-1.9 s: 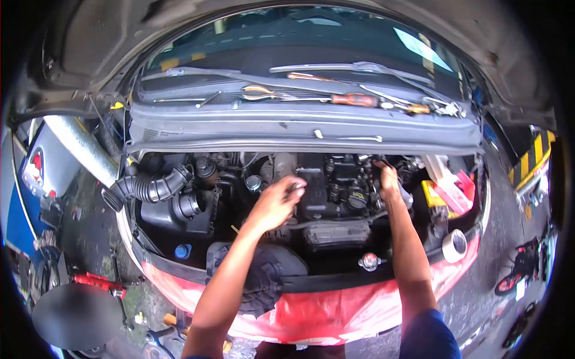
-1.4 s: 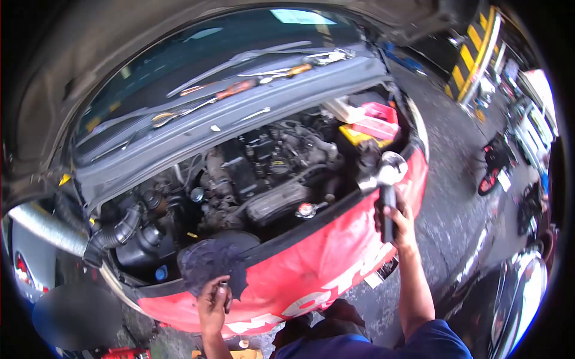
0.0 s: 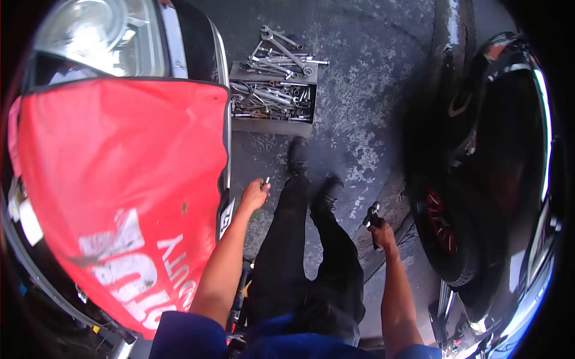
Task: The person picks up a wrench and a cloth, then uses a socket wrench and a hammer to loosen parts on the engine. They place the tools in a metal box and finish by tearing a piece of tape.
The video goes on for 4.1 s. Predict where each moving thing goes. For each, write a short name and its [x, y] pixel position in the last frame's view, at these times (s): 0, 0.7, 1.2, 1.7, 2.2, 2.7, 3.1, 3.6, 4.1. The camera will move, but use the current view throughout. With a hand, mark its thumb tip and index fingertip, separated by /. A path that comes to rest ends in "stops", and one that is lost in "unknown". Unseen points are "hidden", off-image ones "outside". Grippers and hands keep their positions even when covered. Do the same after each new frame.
ball-peen hammer with black handle: [374, 224] [337, 182] [329, 183] [331, 177] [334, 179] [335, 181] [319, 216] [79, 334] [40, 249]
chrome deep socket: hidden hidden hidden hidden hidden [292, 143] [234, 252] [97, 340] [49, 256]
left hand: [268, 184]/[266, 188] [264, 103]/[256, 105] [279, 110]/[276, 113] [284, 127]/[282, 129] [309, 120]/[305, 118] [292, 141]/[288, 144] [238, 259]/[233, 246] [102, 343]/[93, 337] [49, 258]/[48, 253]
right hand: [369, 227]/[376, 220] [333, 184]/[341, 183] [325, 183]/[332, 185] [327, 178]/[333, 179] [330, 179]/[334, 183] [330, 184]/[338, 184] [318, 223]/[321, 217] [85, 348]/[83, 327] [38, 249]/[41, 249]

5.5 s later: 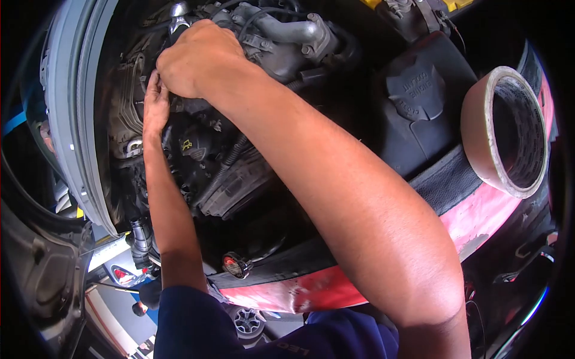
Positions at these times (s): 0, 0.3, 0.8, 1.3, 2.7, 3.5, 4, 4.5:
ball-peen hammer with black handle: [179, 31] [168, 31] [168, 29] [170, 28] [163, 29] [167, 46] [174, 44] [173, 42]
chrome deep socket: hidden hidden [174, 69] [176, 68] [170, 80] [174, 70] stops
left hand: [170, 78]/[166, 68] [175, 77]/[177, 68] [174, 75]/[179, 77] [174, 75]/[180, 73] [172, 77]/[178, 74] [177, 76]/[183, 81] [178, 75]/[184, 76] [176, 75]/[183, 76]
right hand: [175, 74]/[175, 70] [167, 63]/[179, 57] [143, 43]/[167, 34] [150, 44]/[174, 36] [155, 46]/[181, 42] [160, 60]/[183, 46] [166, 57]/[187, 48] [162, 65]/[186, 56]

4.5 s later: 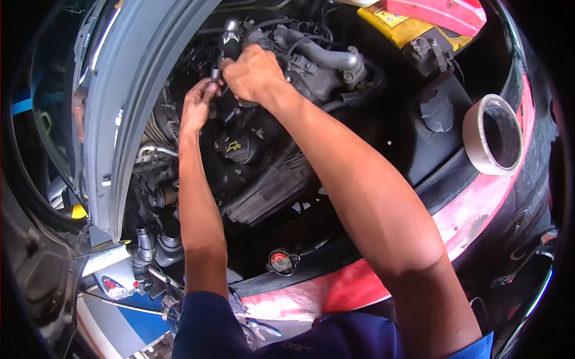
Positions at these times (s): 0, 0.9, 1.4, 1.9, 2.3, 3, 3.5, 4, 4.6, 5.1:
ball-peen hammer with black handle: [232, 48] [225, 42] [230, 69] [243, 59] [220, 142] [197, 230] [211, 226] [164, 198] [164, 173] [161, 181]
chrome deep socket: [215, 75] [210, 84] [181, 110] [167, 133] hidden hidden hidden hidden hidden hidden
left hand: [216, 82]/[221, 84] [216, 83]/[219, 81] [167, 108]/[164, 104] [161, 131]/[163, 126] [158, 137]/[162, 126] [186, 124]/[184, 119] [199, 124]/[192, 118] [208, 126]/[208, 120] [206, 127]/[198, 119] [208, 128]/[201, 119]
right hand: [221, 66]/[238, 64] [216, 56]/[236, 53] [211, 51]/[215, 55] [215, 46]/[222, 46] [207, 133]/[216, 135] [190, 240]/[202, 208] [208, 235]/[211, 212] [184, 205]/[150, 189] [172, 179]/[157, 166] [170, 186]/[152, 171]

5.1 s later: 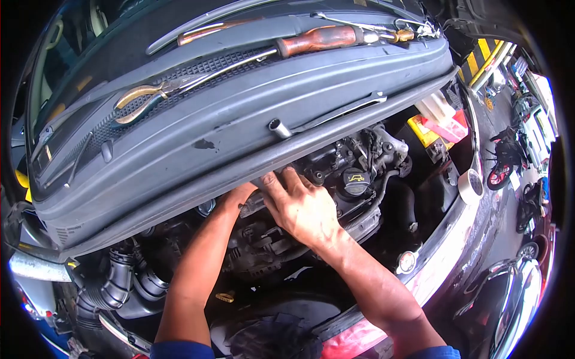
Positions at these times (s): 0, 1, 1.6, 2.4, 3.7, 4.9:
ball-peen hammer with black handle: [268, 185] [276, 182] [255, 192] [267, 187] [278, 180] [266, 190]
right hand: [276, 197]/[266, 167] [279, 190]/[278, 163] [267, 209]/[257, 176] [270, 196]/[264, 169] [280, 184]/[279, 164] [271, 201]/[264, 172]

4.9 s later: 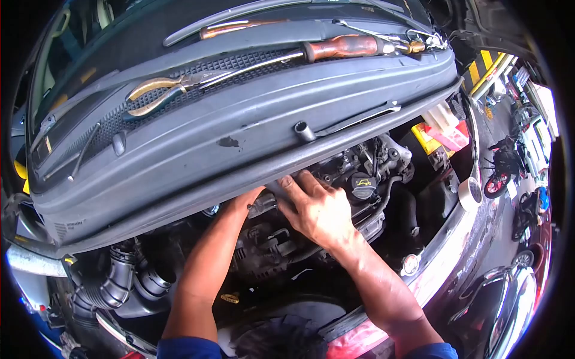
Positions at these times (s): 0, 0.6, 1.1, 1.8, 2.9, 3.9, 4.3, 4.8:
ball-peen hammer with black handle: [279, 191] [245, 225] [254, 209] [276, 191] [298, 176] [276, 209] [280, 196] [287, 177]
right hand: [284, 202]/[279, 173] [251, 238]/[251, 208] [251, 224]/[259, 200] [265, 199]/[277, 182] [283, 170]/[288, 171] [262, 214]/[256, 217] [264, 189]/[267, 186] [272, 172]/[287, 165]

